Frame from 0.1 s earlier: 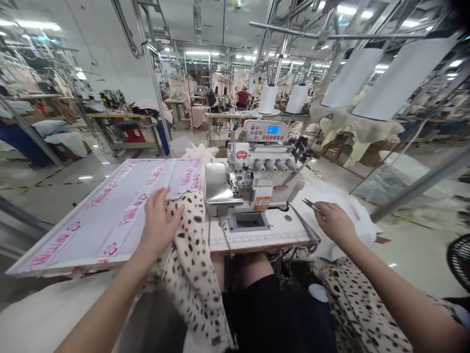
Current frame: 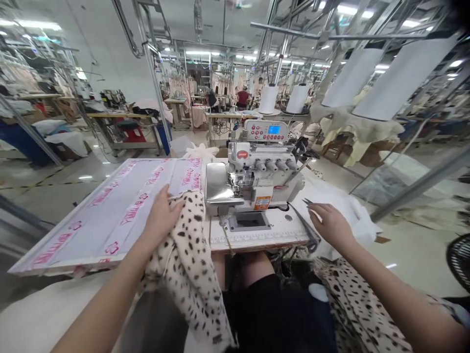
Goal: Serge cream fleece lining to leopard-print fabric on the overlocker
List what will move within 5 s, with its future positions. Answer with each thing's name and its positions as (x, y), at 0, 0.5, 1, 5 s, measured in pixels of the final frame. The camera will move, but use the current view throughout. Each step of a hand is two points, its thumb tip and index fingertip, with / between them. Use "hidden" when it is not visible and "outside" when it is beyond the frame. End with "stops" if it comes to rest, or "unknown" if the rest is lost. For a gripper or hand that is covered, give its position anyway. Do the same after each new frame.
leopard-print fabric piece with cream fleece lining: (189, 260) (118, 318) outside (136, 262)
dark red thread snips: (318, 207) (315, 219) stops
left hand: (184, 203)/(174, 191) (44, 301)/(65, 264) (43, 343)/(80, 309) outside
right hand: (310, 213)/(306, 210) (189, 286)/(185, 295) (137, 289)/(103, 339) (184, 187)/(176, 184)

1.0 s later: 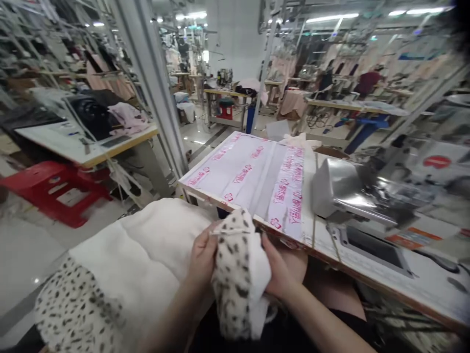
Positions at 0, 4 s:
leopard-print fabric piece with cream fleece lining: (239, 275) (305, 220)
right hand: (256, 236)/(229, 253) (393, 169)/(366, 163)

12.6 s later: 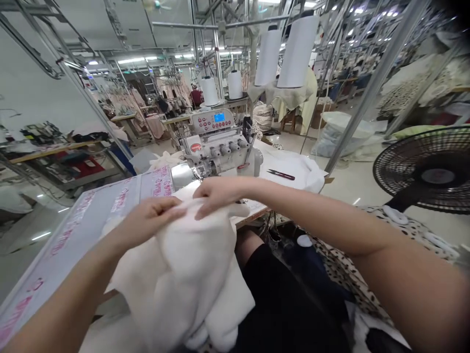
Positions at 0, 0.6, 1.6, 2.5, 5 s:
leopard-print fabric piece with cream fleece lining: (187, 270) (180, 246) (185, 238) (187, 236) (193, 228)
left hand: (181, 212)/(181, 205) (189, 180)/(190, 180) (200, 183)/(195, 188) (200, 185)/(199, 183) unknown
right hand: (200, 219)/(204, 214) (194, 189)/(189, 186) (210, 241)/(222, 245) (210, 246)/(217, 252) (209, 199)/(214, 199)

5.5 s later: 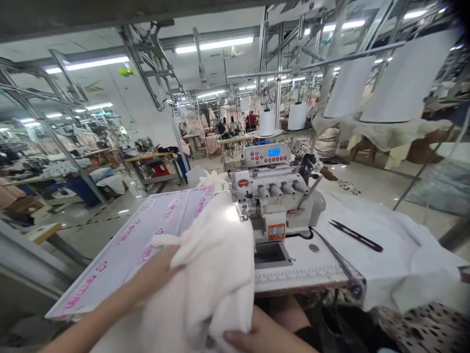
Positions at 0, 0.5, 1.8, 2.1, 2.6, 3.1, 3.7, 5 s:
leopard-print fabric piece with cream fleece lining: (209, 275) (203, 287) (196, 303) (202, 309) (210, 321) (211, 317) (207, 322) (203, 288)
left hand: (182, 263)/(186, 252) (200, 281)/(201, 266) (148, 326)/(156, 308) outside outside outside outside unknown
right hand: (228, 344)/(216, 315) outside outside outside outside outside outside outside

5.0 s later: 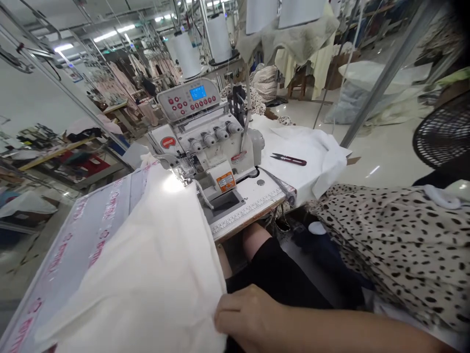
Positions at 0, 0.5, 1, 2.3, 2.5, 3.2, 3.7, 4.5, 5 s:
leopard-print fabric piece with cream fleece lining: (154, 270) (172, 267) (168, 252) (166, 243) (162, 235) (152, 215) (159, 223) (142, 230) (146, 243)

